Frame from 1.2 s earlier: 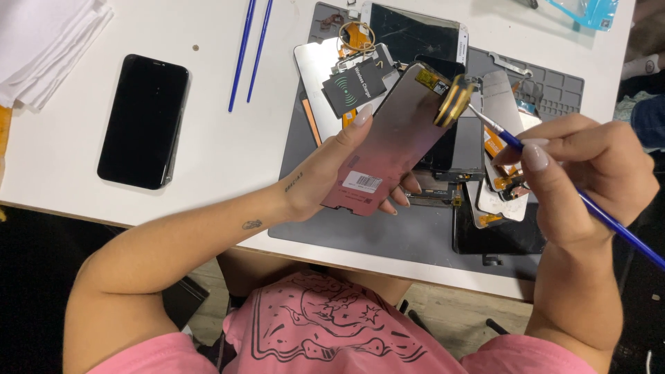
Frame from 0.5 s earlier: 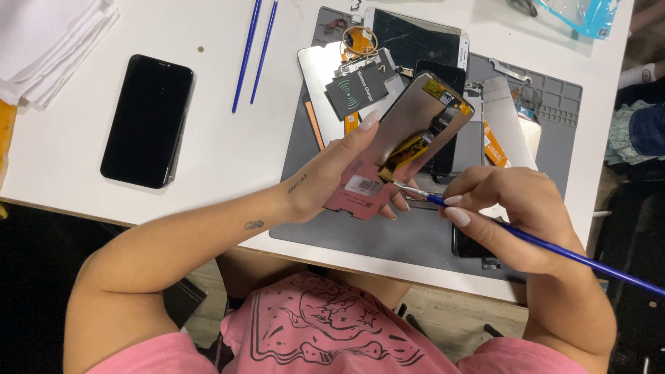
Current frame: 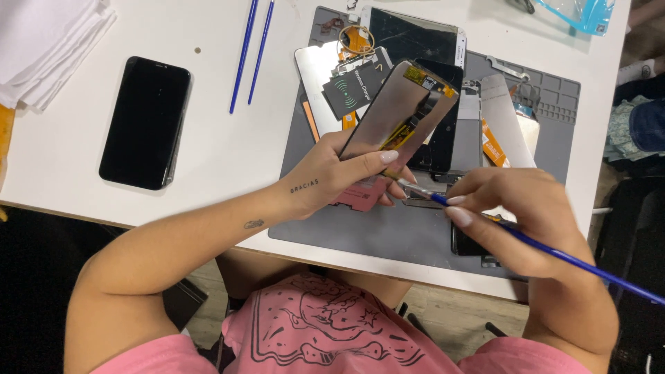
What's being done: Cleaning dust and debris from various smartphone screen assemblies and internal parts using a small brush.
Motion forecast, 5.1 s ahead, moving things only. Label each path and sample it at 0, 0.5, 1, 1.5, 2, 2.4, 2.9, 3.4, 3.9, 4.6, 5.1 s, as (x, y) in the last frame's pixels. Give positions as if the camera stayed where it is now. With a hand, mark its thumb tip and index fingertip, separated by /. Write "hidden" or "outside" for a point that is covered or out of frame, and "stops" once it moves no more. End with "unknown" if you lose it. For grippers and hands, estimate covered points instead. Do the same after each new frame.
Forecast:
silver-backed phone screen assembly with yellow flex cable: (394, 134) (394, 143) (395, 145) (397, 145) (398, 143) (399, 151) (406, 159) (410, 167) (400, 151) (392, 149) (393, 153)
blue-handled small brush: (528, 240) (533, 212) (540, 220) (528, 242) (528, 229) (525, 202) (562, 200) (578, 183) (554, 242) (570, 216) (562, 201)
left hand: (396, 156)/(411, 174) (396, 171)/(407, 193) (386, 181)/(411, 165) (383, 187)/(412, 173) (385, 187)/(412, 174) (389, 194)/(418, 177) (385, 201)/(410, 187) (383, 206)/(411, 195) (395, 195)/(411, 179) (397, 167)/(415, 185) (399, 171)/(410, 197)
right hand: (454, 213)/(462, 214) (471, 182)/(488, 186) (470, 179)/(488, 185) (452, 208)/(462, 210) (455, 192)/(467, 195) (483, 165)/(501, 165) (514, 159)/(531, 167) (585, 167)/(567, 167) (498, 210)/(493, 215) (550, 172)/(522, 181) (536, 149)/(509, 154)

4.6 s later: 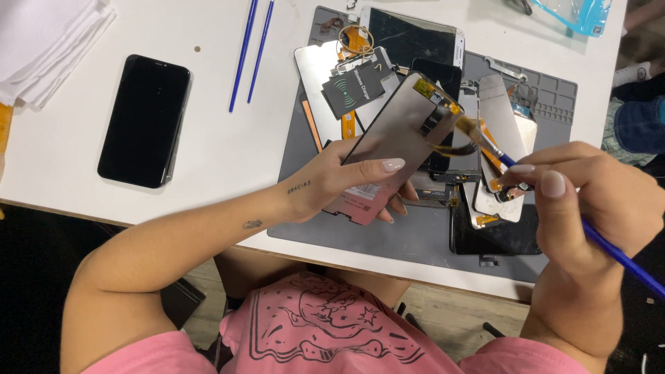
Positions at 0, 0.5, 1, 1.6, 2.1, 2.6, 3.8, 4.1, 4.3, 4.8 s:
blue-handled small brush: (569, 213) (562, 198) (563, 230) (553, 242) (509, 264) (537, 211) (550, 210) (550, 206) stops
left hand: (398, 164)/(415, 183) (399, 168)/(410, 195) (395, 163)/(411, 180) (393, 150)/(406, 171) (395, 148)/(406, 176) (395, 147)/(410, 164) (381, 119)/(408, 180) (380, 118)/(408, 186) stops
right hand: (550, 168)/(521, 178) (536, 145)/(509, 151) (569, 201)/(532, 204) (528, 205)/(504, 220) (451, 232)/(441, 220) (492, 168)/(466, 180) (513, 152)/(485, 165) (513, 147)/(488, 160) (527, 137)/(501, 150) (522, 143)/(495, 155)

